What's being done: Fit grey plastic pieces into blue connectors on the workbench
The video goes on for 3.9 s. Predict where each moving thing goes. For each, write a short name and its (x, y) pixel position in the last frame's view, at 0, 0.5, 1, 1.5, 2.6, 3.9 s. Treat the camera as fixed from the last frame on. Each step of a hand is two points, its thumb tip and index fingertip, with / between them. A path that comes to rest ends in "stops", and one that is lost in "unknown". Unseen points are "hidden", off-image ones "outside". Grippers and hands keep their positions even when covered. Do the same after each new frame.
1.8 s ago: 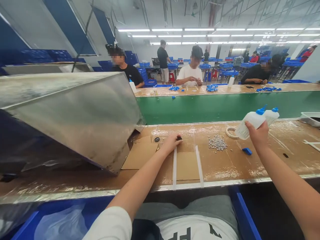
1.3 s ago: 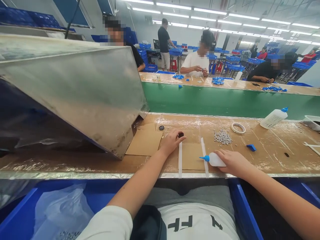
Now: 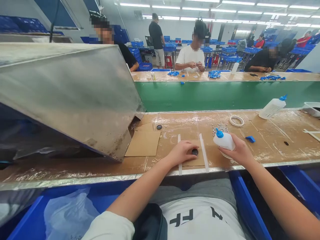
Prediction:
white glue bottle with blue nozzle: (224, 141) (224, 141) (237, 139) (239, 141) (215, 148) (213, 148)
left hand: (197, 158)/(199, 149) (195, 163)/(197, 152) (194, 168)/(201, 154) (195, 169)/(201, 155) (190, 154)/(193, 141) (173, 134)/(177, 135)
right hand: (219, 147)/(223, 135) (220, 145)/(225, 134) (231, 141)/(238, 131) (233, 144)/(240, 133) (217, 153)/(212, 141) (219, 151)/(210, 143)

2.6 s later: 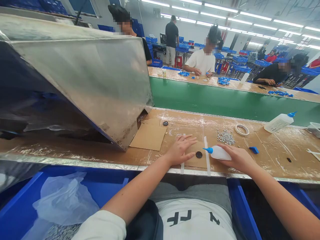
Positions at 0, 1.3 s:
left hand: (195, 154)/(199, 143) (181, 133)/(184, 134)

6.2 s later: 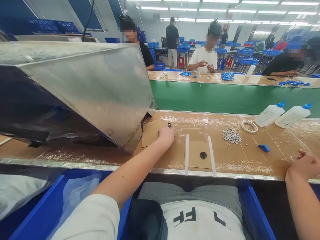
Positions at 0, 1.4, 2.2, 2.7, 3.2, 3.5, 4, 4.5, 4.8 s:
left hand: (171, 136)/(170, 133) (207, 145)/(203, 146) (193, 132)/(192, 138) stops

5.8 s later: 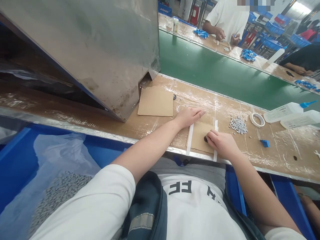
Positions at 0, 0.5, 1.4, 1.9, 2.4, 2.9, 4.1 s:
loose brown cardboard sheet: (156, 102) (156, 102) (156, 102) (156, 102) (156, 102) (162, 102) (161, 103)
left hand: (205, 111)/(200, 119) (206, 111)/(200, 119) (192, 102)/(191, 112) (179, 105)/(177, 114) (173, 101)/(173, 102) (179, 114)/(174, 102) (175, 109)/(171, 101)
right hand: (208, 137)/(211, 140) (209, 138)/(211, 142) (215, 139)/(214, 142) (217, 141)/(215, 143) (221, 121)/(219, 125) (176, 83)/(180, 92) (163, 75)/(162, 77)

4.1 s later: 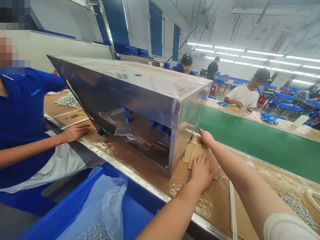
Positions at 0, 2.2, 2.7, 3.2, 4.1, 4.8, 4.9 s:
blue plastic connector: hidden outside outside outside (301, 217) (298, 224) (287, 222)
loose brown cardboard sheet: (204, 162) (211, 160) stops
right hand: (200, 134)/(199, 135) outside outside outside outside/(308, 218) outside/(295, 215) (310, 231)/(279, 208)

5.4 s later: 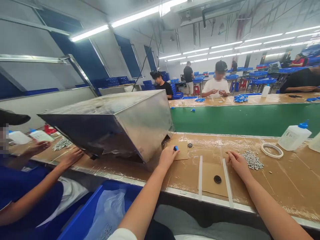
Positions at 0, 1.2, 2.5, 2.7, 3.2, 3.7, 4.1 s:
blue plastic connector: (176, 148) (165, 146) stops
left hand: (178, 151)/(176, 148) (192, 147)/(192, 145) (212, 149)/(212, 148) (212, 150)/(212, 149) (214, 150)/(212, 147) (213, 148)/(214, 153) (213, 152)/(214, 155)
right hand: (227, 151)/(224, 152) (223, 153)/(221, 156) (214, 149)/(214, 150) (215, 149)/(214, 150) (214, 147)/(214, 150) (213, 147)/(214, 150) (214, 149)/(215, 152)

